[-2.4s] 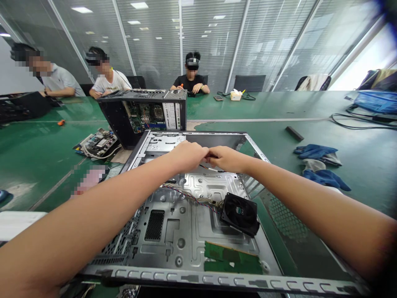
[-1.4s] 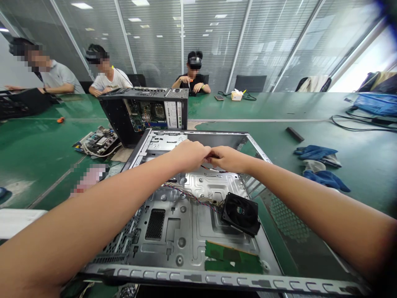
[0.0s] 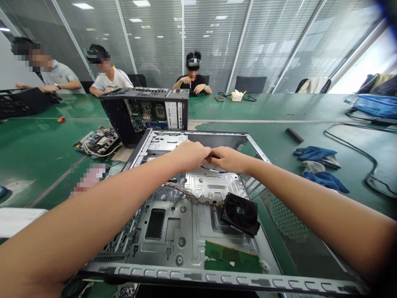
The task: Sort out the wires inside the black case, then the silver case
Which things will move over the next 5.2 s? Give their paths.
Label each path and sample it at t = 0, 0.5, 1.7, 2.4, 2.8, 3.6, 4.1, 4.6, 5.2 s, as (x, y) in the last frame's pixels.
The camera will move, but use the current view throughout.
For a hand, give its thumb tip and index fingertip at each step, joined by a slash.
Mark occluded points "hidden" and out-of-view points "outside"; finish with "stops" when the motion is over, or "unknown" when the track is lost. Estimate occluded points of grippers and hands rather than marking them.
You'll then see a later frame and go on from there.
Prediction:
thin multicolored wire bundle: (207, 164) (208, 164) (208, 164) (208, 163) (208, 163) (210, 161) (213, 157) (215, 158) (218, 157)
left hand: (207, 160)/(203, 158) (207, 161)/(205, 158) (206, 161)/(205, 159) (206, 157)/(205, 156) (204, 159)/(205, 155) (206, 157)/(206, 160) (207, 151)/(210, 149) (212, 148)/(211, 149) (210, 149)/(207, 152)
right hand: (209, 161)/(206, 165) (210, 161)/(205, 165) (210, 161)/(207, 165) (210, 158)/(209, 163) (210, 156)/(209, 161) (212, 160)/(215, 165) (210, 154)/(216, 161) (210, 156)/(218, 160) (209, 153)/(221, 158)

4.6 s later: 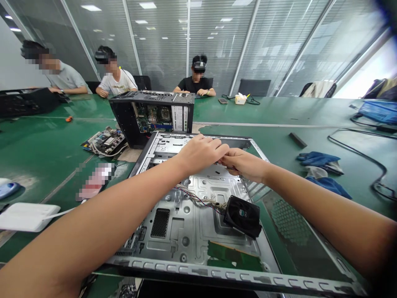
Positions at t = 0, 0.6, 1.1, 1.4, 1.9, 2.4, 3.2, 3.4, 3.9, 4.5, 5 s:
left hand: (217, 152)/(216, 153) (215, 152)/(212, 156) (212, 154)/(210, 157) (212, 156)/(211, 156) (213, 159)/(210, 158) (213, 159)/(211, 160) (213, 160)/(210, 161) (211, 160)/(210, 162) (204, 163)/(207, 165) (213, 162)/(211, 162) (212, 159)/(209, 159)
right hand: (215, 159)/(223, 164) (214, 157)/(226, 162) (213, 157)/(222, 163) (214, 159)/(222, 166) (214, 160)/(218, 167) (212, 162)/(218, 168) (210, 162)/(217, 170) (209, 163)/(215, 170) (208, 166)/(214, 172) (217, 172)/(215, 167) (215, 164)/(218, 168)

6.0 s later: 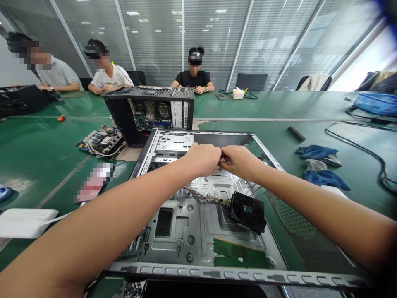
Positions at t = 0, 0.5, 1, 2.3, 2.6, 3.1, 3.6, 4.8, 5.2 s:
left hand: (213, 161)/(214, 160) (212, 155)/(212, 158) (210, 157)/(212, 158) (222, 151)/(220, 153) (219, 156)/(216, 158) (215, 161)/(213, 161) (214, 161)/(211, 163) (216, 164)/(211, 164) (216, 166)/(211, 164)
right hand: (220, 162)/(223, 163) (220, 155)/(218, 160) (220, 157)/(218, 163) (222, 158)/(227, 164) (221, 160)/(222, 166) (221, 162)/(218, 166) (219, 165)/(218, 168) (221, 166)/(219, 170) (220, 167)/(220, 171)

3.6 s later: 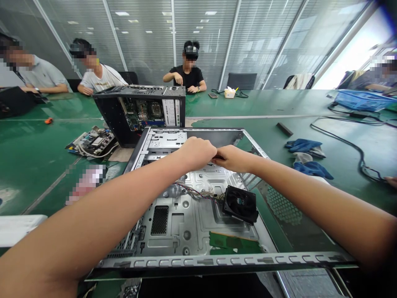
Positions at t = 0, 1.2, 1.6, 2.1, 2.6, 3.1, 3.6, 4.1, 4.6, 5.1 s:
left hand: (207, 157)/(204, 159) (209, 159)/(205, 160) (209, 162)/(204, 160) stops

